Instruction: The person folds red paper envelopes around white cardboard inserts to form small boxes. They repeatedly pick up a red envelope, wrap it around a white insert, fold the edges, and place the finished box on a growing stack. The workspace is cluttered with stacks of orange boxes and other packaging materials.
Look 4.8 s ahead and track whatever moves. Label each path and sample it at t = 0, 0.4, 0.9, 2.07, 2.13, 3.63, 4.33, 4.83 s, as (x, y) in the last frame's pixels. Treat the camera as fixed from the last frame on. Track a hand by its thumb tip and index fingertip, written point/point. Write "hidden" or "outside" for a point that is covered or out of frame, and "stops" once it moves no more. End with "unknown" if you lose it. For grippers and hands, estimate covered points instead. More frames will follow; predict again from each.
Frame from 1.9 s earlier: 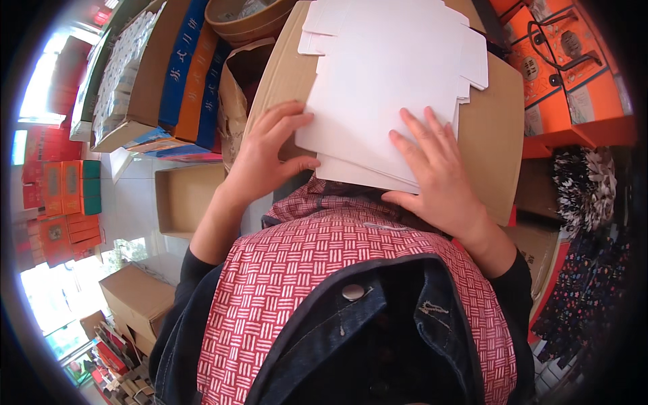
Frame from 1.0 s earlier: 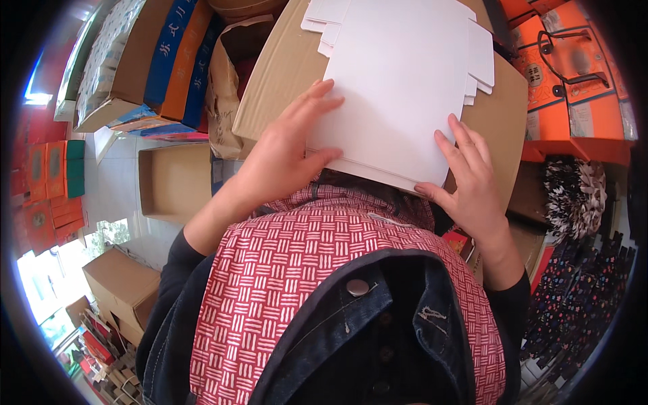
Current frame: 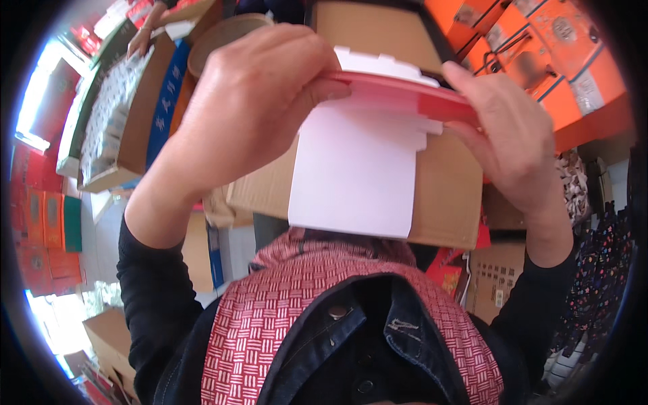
stack of red-and-white box blanks: (390, 89) (407, 72) (386, 128) (369, 141) (368, 141) (361, 126) (371, 168) (370, 164)
left hand: (330, 93)/(327, 81) (338, 95)/(373, 58) (337, 205)/(361, 188) (332, 220)/(341, 211) (333, 217)/(340, 212) (336, 204)/(335, 179) (307, 183)/(316, 165) (305, 190)/(317, 168)
right hand: (463, 114)/(453, 77) (472, 119)/(460, 87) (412, 215)/(400, 195) (394, 222)/(393, 215) (392, 221)/(393, 214) (400, 195)/(399, 181) (432, 196)/(426, 178) (431, 182)/(426, 170)

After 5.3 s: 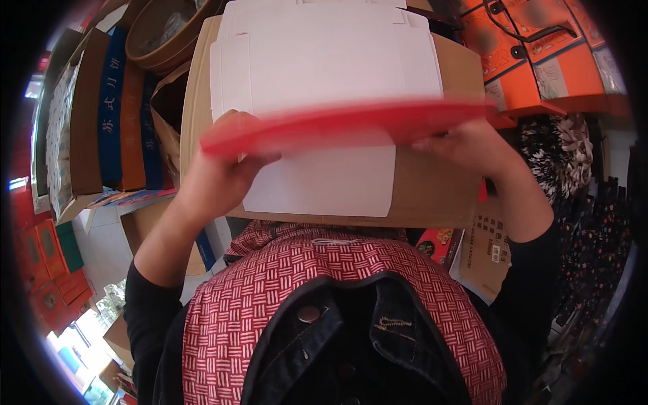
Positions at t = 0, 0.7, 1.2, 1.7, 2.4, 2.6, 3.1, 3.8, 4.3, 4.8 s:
stack of red-and-white box blanks: (339, 111) (330, 89) (337, 194) (340, 179) (350, 95) (341, 179) (340, 181) (337, 178) (337, 177) (336, 188)
left hand: (272, 151)/(275, 140) (279, 132)/(254, 139) (268, 214)/(273, 193) (258, 173)/(273, 152) (276, 150)/(274, 133) (274, 204)/(281, 179) (282, 203)/(300, 183) (283, 210)/(296, 191) (290, 212)/(299, 191) (289, 212)/(300, 194)
right hand: (418, 141)/(410, 125) (396, 129)/(410, 133) (413, 191)/(413, 174) (412, 193)/(410, 178) (412, 168)/(412, 155) (406, 209)/(397, 193) (391, 213)/(384, 196) (375, 81)/(379, 53) (364, 77)/(362, 68) (359, 90)/(360, 95)

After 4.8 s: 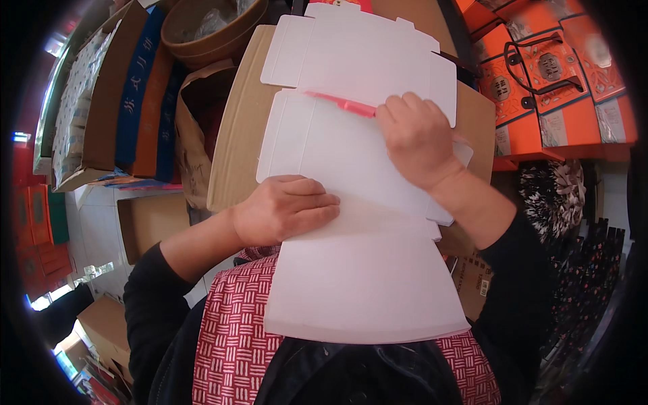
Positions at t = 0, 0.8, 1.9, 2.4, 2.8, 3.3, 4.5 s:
stack of red-and-white box blanks: (362, 208) (375, 181) (370, 164) (368, 170) (363, 85) stops
single red-and-white box blank: hidden hidden hidden (377, 159) (396, 185) (399, 176) (382, 199)
left hand: (316, 224)/(330, 209) (320, 200)/(341, 184) (319, 151)/(338, 133) (313, 150)/(339, 134) (308, 205)/(322, 172) (348, 192)/(348, 167) (353, 196)/(335, 154)
right hand: (394, 123)/(395, 128) (456, 107)/(457, 95) (433, 280)/(440, 232) (440, 250)/(444, 225) (521, 183)/(498, 187) (419, 91)/(425, 115) (388, 145)/(366, 126)

